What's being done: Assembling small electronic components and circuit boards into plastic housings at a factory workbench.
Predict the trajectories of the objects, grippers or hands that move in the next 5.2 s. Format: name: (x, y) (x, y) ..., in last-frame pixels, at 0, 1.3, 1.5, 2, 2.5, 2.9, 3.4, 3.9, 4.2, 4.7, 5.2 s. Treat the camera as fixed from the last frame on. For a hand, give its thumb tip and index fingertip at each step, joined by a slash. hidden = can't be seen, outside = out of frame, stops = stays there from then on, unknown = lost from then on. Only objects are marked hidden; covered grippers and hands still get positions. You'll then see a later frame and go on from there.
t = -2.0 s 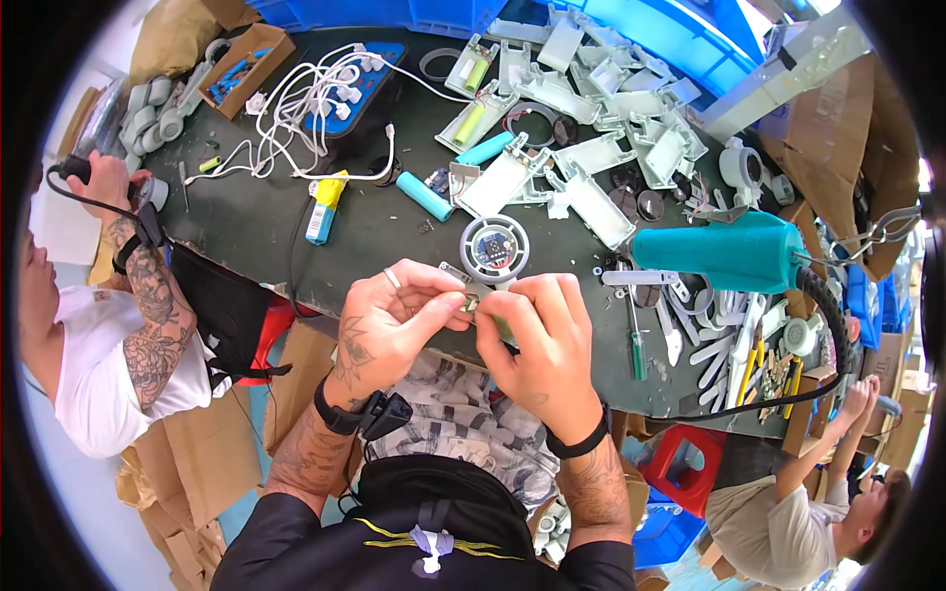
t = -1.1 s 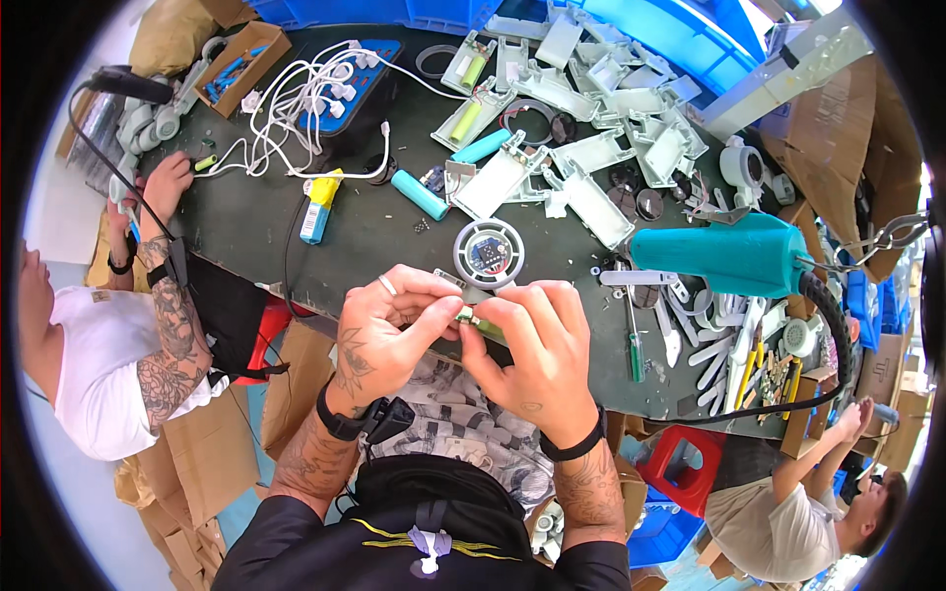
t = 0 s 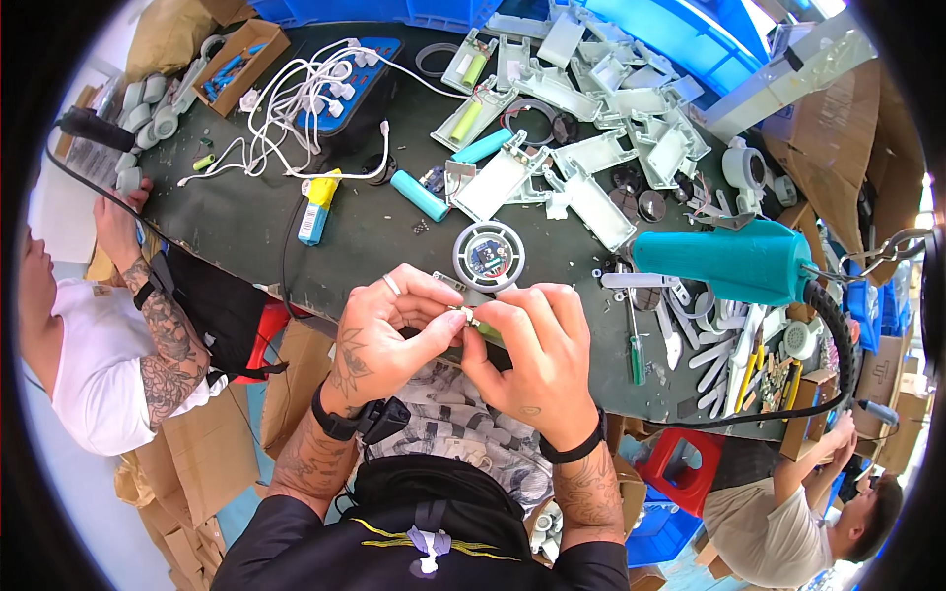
round white and grey fan head: (488, 256) (497, 332) (502, 319) (502, 308) (511, 257) stops
grey housing with green battery: (470, 309) (430, 324) (430, 332) (423, 326) (477, 309) stops
left hand: (452, 318)/(449, 298) (425, 375)/(415, 352) (433, 388)/(411, 367) (426, 375)/(420, 353) (453, 313)/(460, 299) (456, 309)/(462, 296) (456, 309)/(461, 297) (457, 311)/(464, 298) (458, 312)/(465, 298) (455, 306)/(467, 293) (451, 305)/(464, 292)
right hand: (476, 328)/(488, 317) (471, 378)/(544, 337) (481, 366)/(546, 333) (470, 363)/(558, 290) (483, 327)/(486, 305) (482, 322)/(486, 307) (484, 326)/(485, 311) (480, 322)/(487, 308) stops

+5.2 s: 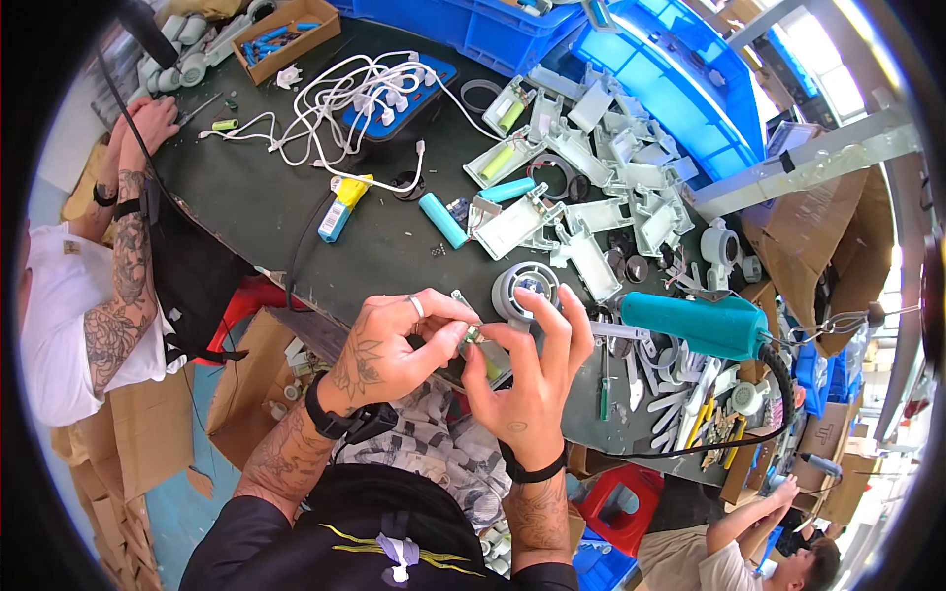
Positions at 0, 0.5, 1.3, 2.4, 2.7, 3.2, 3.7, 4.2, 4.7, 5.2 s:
grey housing with green battery: (479, 338) (479, 338) (486, 334) (434, 326) (433, 321) (457, 311) (459, 310) (464, 317) (468, 318) (476, 328)
small circuit board: (471, 334) (471, 333) (477, 326) (466, 346) (446, 354) (480, 342) (480, 324) (486, 328) (488, 328) (476, 343)
left hand: (454, 327)/(468, 317) (456, 325)/(467, 318) (462, 347)/(457, 309) (449, 295)/(463, 278) (432, 300)/(466, 261) (454, 306)/(480, 279) (458, 316)/(478, 286) (456, 336)/(480, 295) (465, 336)/(487, 297) (455, 353)/(487, 310)
right hand: (481, 345)/(492, 331) (479, 346)/(490, 331) (487, 343)/(498, 331) (490, 346)/(485, 332) (454, 368)/(462, 343) (486, 347)/(498, 348) (485, 340)/(500, 314) (496, 342)/(502, 333) (505, 343)/(504, 338) (490, 352)/(492, 338)

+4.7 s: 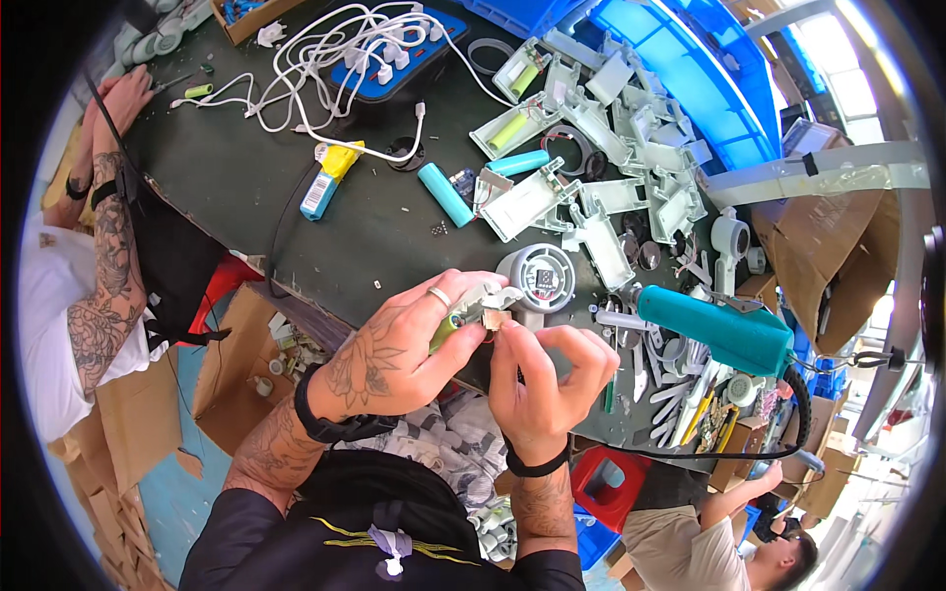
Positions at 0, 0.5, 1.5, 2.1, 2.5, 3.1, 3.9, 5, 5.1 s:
grey housing with green battery: (475, 307) (482, 318) (481, 319) (478, 304) (473, 311) (478, 311) (457, 321) (443, 306) (444, 306)
small circuit board: (495, 318) (482, 334) (482, 332) (482, 318) (480, 318) (479, 319) (459, 329) hidden hidden
left hand: (470, 328)/(496, 284) (459, 346)/(495, 299) (461, 341)/(495, 298) (461, 336)/(485, 291) (468, 334)/(487, 291) (475, 325)/(483, 300) (454, 333)/(467, 311) (460, 308)/(452, 289) (458, 309)/(451, 289)
right hand: (512, 334)/(514, 331) (496, 344)/(501, 331) (499, 338)/(502, 331) (496, 328)/(504, 318) (494, 325)/(504, 318) (490, 328)/(505, 325) (481, 337)/(514, 343) (501, 316)/(575, 257) (500, 320)/(575, 254)

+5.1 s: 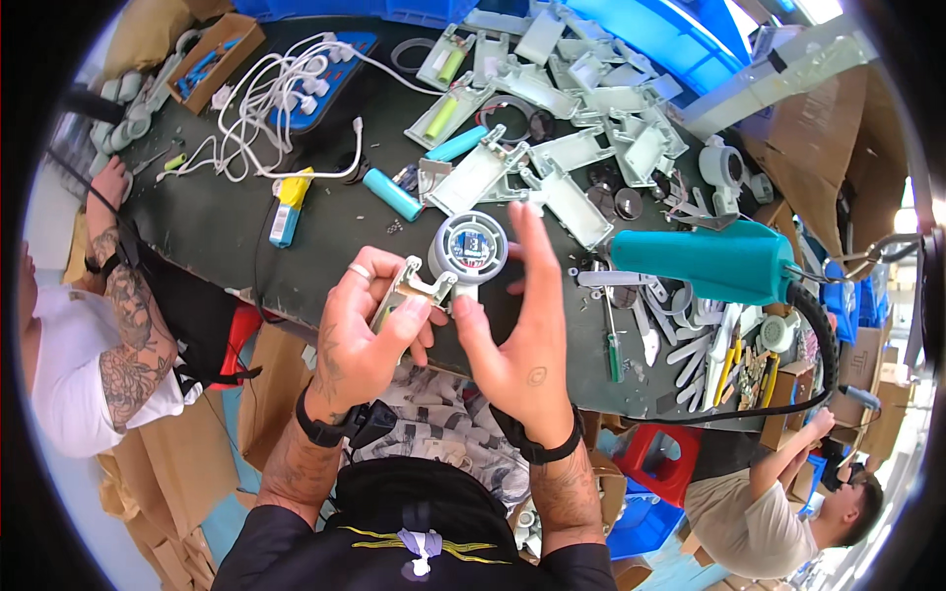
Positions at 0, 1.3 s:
round white and grey fan head: (470, 248) (500, 325)
grey housing with green battery: (409, 298) (393, 329)
left hand: (421, 298)/(416, 281) (399, 339)/(386, 318)
right hand: (469, 301)/(529, 217) (452, 372)/(519, 308)

